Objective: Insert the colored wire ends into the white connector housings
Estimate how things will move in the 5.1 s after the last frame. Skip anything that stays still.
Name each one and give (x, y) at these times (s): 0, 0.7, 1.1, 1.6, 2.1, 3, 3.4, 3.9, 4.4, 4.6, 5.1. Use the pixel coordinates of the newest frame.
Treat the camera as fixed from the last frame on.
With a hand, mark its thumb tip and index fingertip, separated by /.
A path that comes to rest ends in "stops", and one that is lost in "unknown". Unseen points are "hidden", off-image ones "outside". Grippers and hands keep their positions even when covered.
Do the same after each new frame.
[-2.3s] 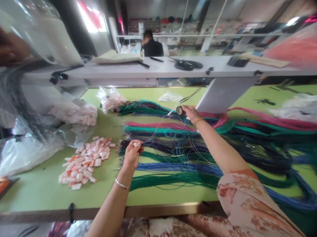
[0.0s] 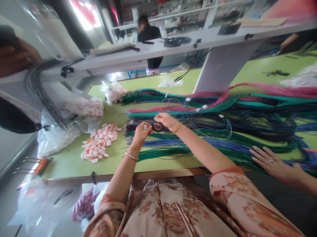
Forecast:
black tape roll: (157, 127) (158, 128) (154, 131) (153, 130) (157, 129) (163, 129) (162, 129) (162, 129) (165, 128) stops
wire harness with white connector: (159, 112) (161, 111) (157, 117) (153, 117) (157, 116) (159, 119) stops
left hand: (153, 126)/(150, 127) (151, 127)/(151, 126) (150, 124)/(148, 123) (146, 120)/(143, 120) (151, 128)/(152, 126) (155, 129)/(156, 129) (155, 131)/(158, 132) (155, 131)/(156, 132) (158, 130)/(160, 128) (158, 130)/(160, 131) (156, 133)/(158, 136)
right hand: (153, 119)/(157, 120) (153, 120)/(156, 122) (154, 126)/(156, 127) (154, 127)/(155, 126) (156, 120)/(156, 123) (159, 124)/(159, 125) (158, 125)/(158, 125) (158, 121)/(159, 125) (160, 122)/(161, 124) stops

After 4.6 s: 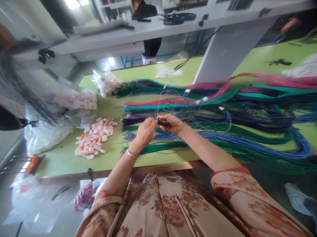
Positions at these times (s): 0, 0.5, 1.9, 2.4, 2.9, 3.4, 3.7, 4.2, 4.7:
black tape roll: (163, 123) (163, 124) (164, 128) (164, 126) (165, 126) (164, 127) (162, 124) (162, 121) (152, 126)
left hand: (156, 125)/(158, 125) (154, 127)/(156, 130) (156, 129)/(157, 130) (156, 126)/(159, 125) (157, 127)/(161, 125) (155, 127)/(156, 130) (155, 124)/(154, 126) (154, 119)/(153, 122) (152, 121)/(148, 125)
right hand: (157, 116)/(160, 119) (156, 117)/(161, 120) (157, 123)/(161, 124) (158, 120)/(162, 122) (158, 121)/(162, 122) (157, 121)/(161, 123) (158, 118)/(161, 119) (160, 112)/(162, 116) (150, 123)/(151, 122)

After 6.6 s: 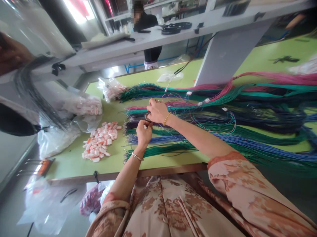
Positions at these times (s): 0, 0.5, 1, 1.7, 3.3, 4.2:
black tape roll: (148, 117) (154, 120) (158, 127) hidden (154, 101) (154, 101)
wire harness with white connector: (148, 122) (150, 120) (158, 115) (154, 119) hidden hidden
bunch of wire harnesses with white connectors: (207, 115) (207, 115) (207, 115) (207, 115) (193, 114) hidden
left hand: (151, 123)/(148, 124) (151, 122)/(152, 124) (157, 119)/(154, 123) (158, 119)/(155, 117) unknown
right hand: (149, 114)/(149, 111) (152, 114)/(155, 116) (155, 123)/(159, 128) (150, 109)/(149, 103) (186, 101)/(191, 103) unknown

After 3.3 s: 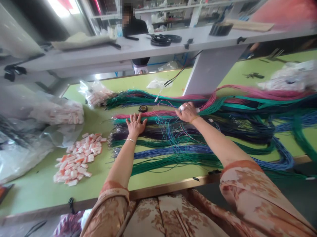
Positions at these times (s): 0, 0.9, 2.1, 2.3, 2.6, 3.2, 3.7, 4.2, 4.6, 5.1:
bunch of wire harnesses with white connectors: (182, 124) hidden (188, 135) stops
white and orange connector housing: hidden hidden hidden hidden (83, 177) (104, 176) (116, 168) (115, 169) (116, 173) (116, 175)
green wire: hidden hidden hidden hidden (156, 168) (149, 174) (153, 170) (154, 171) (154, 174) (155, 175)

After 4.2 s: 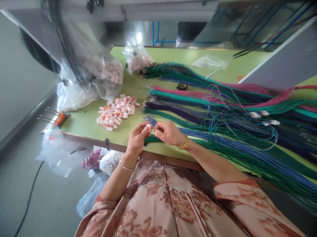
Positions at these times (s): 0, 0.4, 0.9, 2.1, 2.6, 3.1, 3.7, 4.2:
white and orange connector housing: (149, 127) (148, 131) (149, 133) (148, 133) (150, 133) (149, 131) (151, 127) (152, 128)
left hand: (150, 127)/(149, 125) (150, 129)/(148, 128) (152, 131)/(149, 130) (150, 131)/(148, 131) (151, 131)/(150, 130) (150, 129)/(149, 128) (151, 126)/(150, 123) (153, 126)/(152, 124)
right hand: (155, 133)/(158, 134) (153, 136)/(154, 139) (154, 137)/(155, 139) (160, 125)/(160, 126) (155, 123)/(156, 124) (151, 117)/(152, 118) (158, 130)/(159, 130) (158, 130)/(159, 132)

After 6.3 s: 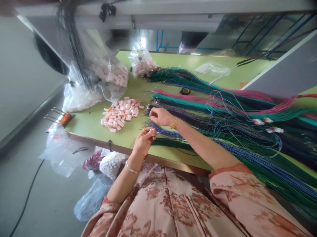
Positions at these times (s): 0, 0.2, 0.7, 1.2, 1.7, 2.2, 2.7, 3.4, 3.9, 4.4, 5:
white and orange connector housing: (153, 132) (152, 131) (155, 129) (157, 129) (157, 131) (159, 130) (155, 127) (155, 126) (155, 126) (159, 125) (160, 125)
green wire: (186, 123) (184, 124) (194, 135) (196, 136) (195, 138) (195, 138) hidden hidden hidden hidden hidden
dark purple wire: hidden hidden hidden hidden hidden hidden (189, 114) (186, 112) (186, 112) (198, 128) (199, 133)
left hand: (153, 129)/(152, 129) (153, 129)/(152, 129) (155, 128)/(154, 125) (157, 128)/(155, 126) (160, 129)/(156, 129) (162, 128)/(158, 128) (157, 123)/(155, 124) (157, 123)/(155, 124) (156, 123)/(155, 124) (160, 123)/(158, 123) (160, 124)/(158, 122)
right hand: (152, 118)/(151, 118) (147, 118)/(147, 118) (162, 131)/(164, 133) (164, 134)/(165, 136) (161, 134)/(165, 138) (163, 134)/(164, 137) (162, 111)/(162, 111) (155, 109)/(153, 110) (149, 113)/(152, 114) (165, 126)/(165, 126) (167, 126)/(169, 130)

